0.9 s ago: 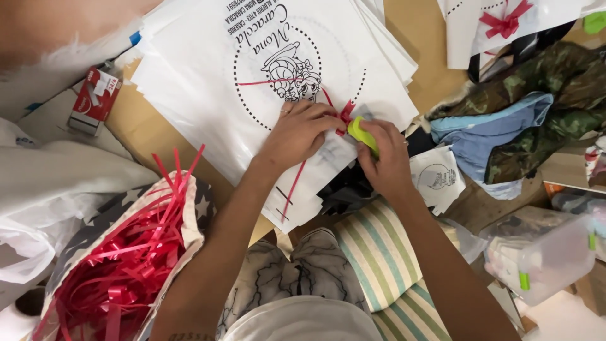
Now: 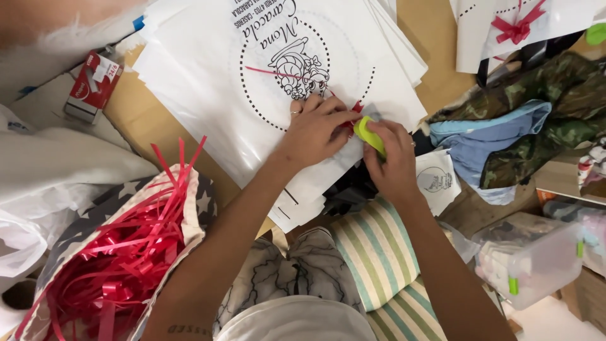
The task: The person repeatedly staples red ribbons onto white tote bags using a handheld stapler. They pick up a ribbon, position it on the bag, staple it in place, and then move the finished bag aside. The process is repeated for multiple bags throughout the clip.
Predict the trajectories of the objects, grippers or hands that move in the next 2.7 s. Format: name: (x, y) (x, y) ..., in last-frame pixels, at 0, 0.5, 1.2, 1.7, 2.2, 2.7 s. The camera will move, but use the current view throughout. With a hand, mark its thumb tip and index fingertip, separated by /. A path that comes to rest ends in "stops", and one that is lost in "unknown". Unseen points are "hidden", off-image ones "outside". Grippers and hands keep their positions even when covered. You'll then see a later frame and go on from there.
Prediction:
right hand: (366, 141)/(369, 123) (364, 150)/(364, 132) (362, 139)/(364, 121) (364, 147)/(366, 131) (359, 147)/(358, 132) (357, 142)/(361, 135)

